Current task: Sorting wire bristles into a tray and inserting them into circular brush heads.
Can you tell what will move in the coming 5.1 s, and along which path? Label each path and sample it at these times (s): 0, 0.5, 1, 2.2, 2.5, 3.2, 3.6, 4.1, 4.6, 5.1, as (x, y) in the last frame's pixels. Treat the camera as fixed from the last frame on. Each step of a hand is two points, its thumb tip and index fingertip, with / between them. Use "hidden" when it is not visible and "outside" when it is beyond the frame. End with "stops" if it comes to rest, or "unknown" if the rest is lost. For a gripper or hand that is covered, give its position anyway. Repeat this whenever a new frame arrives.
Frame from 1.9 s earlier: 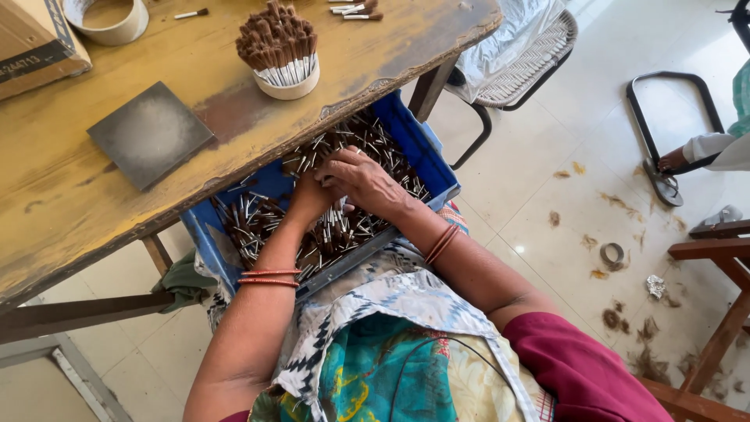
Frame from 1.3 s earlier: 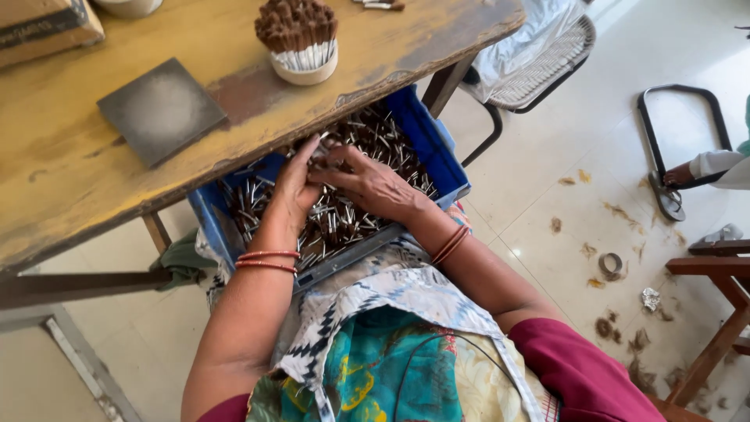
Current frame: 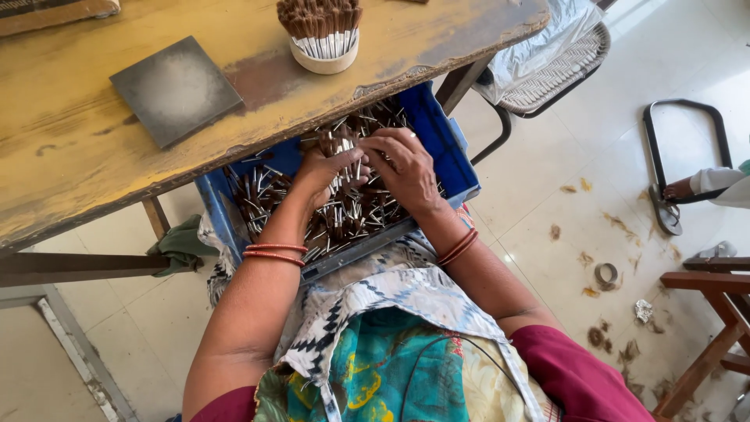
bunch of brown brush tips with metal ferrules: (341, 152) (346, 144) (346, 166) (343, 154) (334, 150) (333, 151) (337, 152) (350, 177) (354, 160) (344, 145)
left hand: (358, 153)/(357, 143) (366, 162)/(358, 137) (369, 177)/(372, 154) (353, 137)/(353, 126) (343, 133)/(342, 126) (349, 142)/(350, 136) (341, 135)/(342, 134) (374, 176)/(377, 152) (369, 166)/(370, 152) (363, 159)/(363, 146)
right hand: (362, 157)/(360, 144) (356, 153)/(357, 118) (343, 190)/(339, 128) (368, 156)/(360, 141) (363, 174)/(345, 161) (371, 165)/(349, 151) (360, 175)/(353, 161) (346, 198)/(339, 135) (360, 165)/(352, 146) (364, 162)/(359, 150)

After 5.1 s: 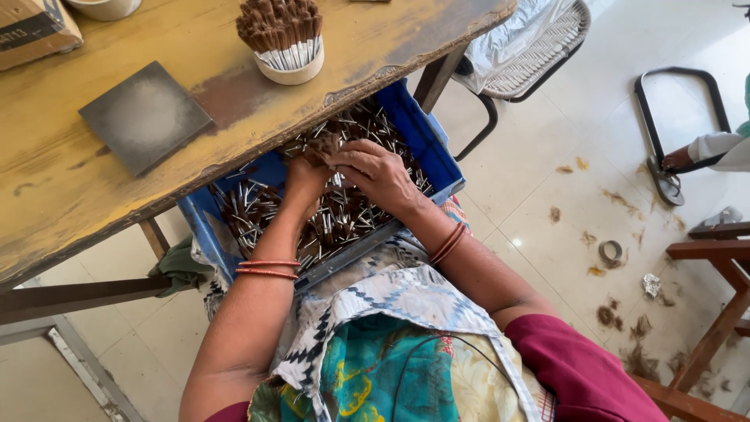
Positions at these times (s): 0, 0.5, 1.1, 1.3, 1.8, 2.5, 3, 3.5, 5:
bunch of brown brush tips with metal ferrules: (321, 154) (329, 166) (322, 158) (333, 150) (338, 155) (337, 158) (331, 148) (350, 165) (323, 152)
left hand: (344, 165)/(342, 152) (337, 154)/(336, 139) (344, 164)/(338, 147) (353, 163)/(340, 141) (357, 162)/(357, 143) (357, 168)/(343, 127) (343, 151)/(340, 131) (362, 179)/(347, 129) (339, 150)/(332, 135)
right hand: (341, 169)/(334, 157) (327, 197)/(317, 144) (333, 176)/(329, 136) (357, 138)/(353, 125) (367, 137)/(364, 138) (355, 144)/(351, 137) (360, 144)/(361, 135) (349, 154)/(349, 143) (343, 173)/(346, 144)

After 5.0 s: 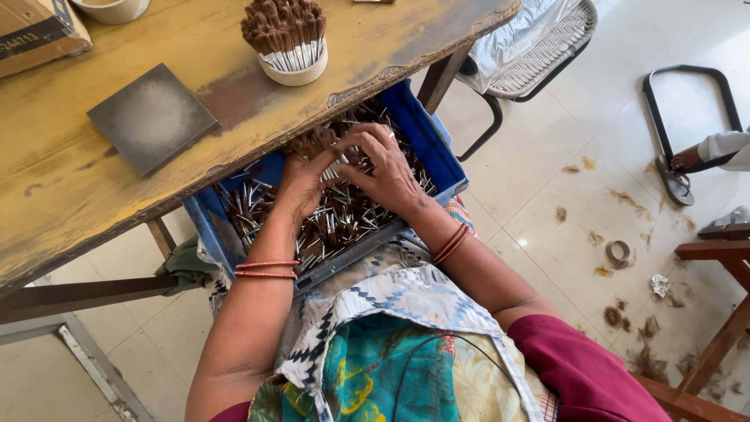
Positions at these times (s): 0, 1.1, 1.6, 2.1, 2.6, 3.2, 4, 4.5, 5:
bunch of brown brush tips with metal ferrules: (320, 150) (340, 147) outside outside outside outside (205, 2) outside outside
left hand: (337, 148)/(330, 132) (366, 168)/(339, 92) outside outside outside outside outside/(233, 13) outside (235, 2)/outside
right hand: (340, 170)/(343, 141) (349, 157)/(340, 123) (276, 22)/(273, 0) (271, 30)/(260, 5) (244, 39)/outside outside (279, 39)/(267, 18) (241, 8)/outside (208, 12)/outside

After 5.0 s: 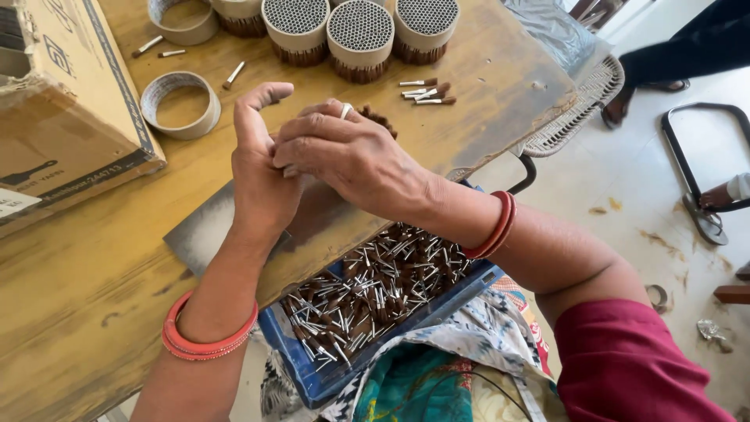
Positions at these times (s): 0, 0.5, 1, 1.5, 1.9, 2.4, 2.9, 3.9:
bunch of brown brush tips with metal ferrules: (285, 158) (364, 151) hidden hidden hidden hidden hidden hidden
cardboard ring holder filled with brush tips: (366, 136) (355, 150) (360, 162) (347, 152) (361, 166) (432, 258) stops
left hand: (316, 148)/(282, 94) (383, 193)/(319, 87) (375, 204)/(333, 100) (378, 192)/(307, 94) (376, 195)/(312, 116) (340, 325)/(303, 310) (426, 289)/(392, 250) (397, 244)/(394, 238)
right hand: (302, 179)/(280, 158) (380, 159)/(359, 156) (389, 184)/(365, 180) (375, 195)/(370, 136) (399, 221)/(410, 205) (448, 312)/(448, 299) (445, 265)/(443, 252) (415, 267)/(411, 249)

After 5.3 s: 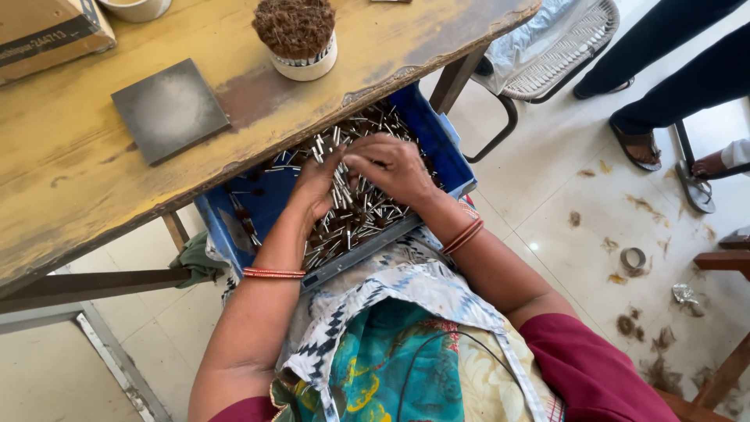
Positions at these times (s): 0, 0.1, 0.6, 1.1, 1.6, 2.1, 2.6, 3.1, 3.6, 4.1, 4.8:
bunch of brown brush tips with metal ferrules: (333, 166) (340, 150) (347, 169) (353, 170) (333, 167) (339, 168) (340, 167) (336, 163) (341, 166) (343, 183) (347, 160)
left hand: (346, 147)/(351, 152) (357, 160)/(353, 158) (363, 156)/(370, 163) (364, 177)/(363, 162) (328, 139)/(332, 137) (334, 136)/(349, 139) (357, 173)/(361, 160) (343, 140)/(351, 139) (348, 147)/(354, 143) (361, 172)/(365, 156) (366, 174)/(357, 146)
right hand: (349, 168)/(345, 154) (352, 162)/(347, 136) (374, 149)/(365, 137) (356, 167)/(348, 149) (362, 169)/(337, 154) (352, 178)/(346, 161) (348, 193)/(335, 148) (360, 160)/(353, 147) (358, 161)/(356, 147) (342, 212)/(325, 146) (353, 163)/(347, 141)

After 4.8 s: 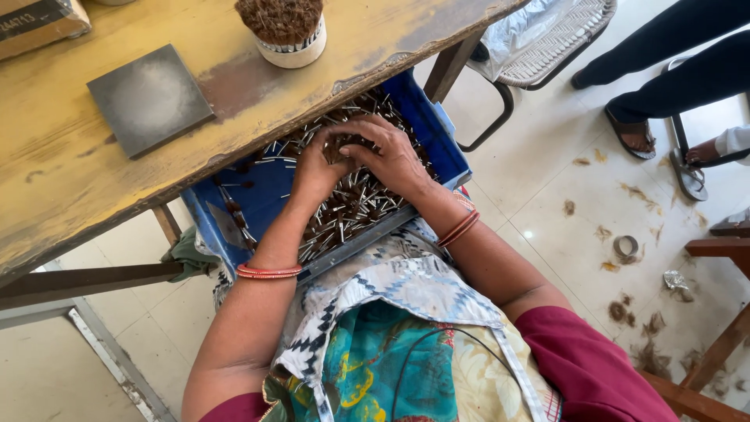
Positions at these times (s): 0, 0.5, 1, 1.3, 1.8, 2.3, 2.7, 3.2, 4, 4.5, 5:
bunch of brown brush tips with metal ferrules: (337, 150) (335, 156) (324, 154) (320, 150) (314, 148) (330, 164) (332, 161) (329, 168) (333, 163) (331, 166) (342, 168)
left hand: (358, 164)/(348, 136) (358, 167)/(351, 151) (326, 129)/(329, 123) (323, 131)/(323, 127) (325, 135)/(320, 126) (352, 170)/(357, 155) (356, 170)/(355, 144) (347, 164)/(349, 152) (353, 160)/(355, 151) (349, 166)/(351, 155) (357, 178)/(357, 170)
right hand: (343, 153)/(336, 131) (349, 157)/(336, 137) (353, 156)/(335, 141) (342, 178)/(322, 173) (351, 155)/(332, 145) (335, 194)/(319, 134) (342, 198)/(322, 132) (338, 193)/(327, 153) (349, 183)/(339, 160) (343, 158)/(342, 133) (343, 159)/(338, 136)

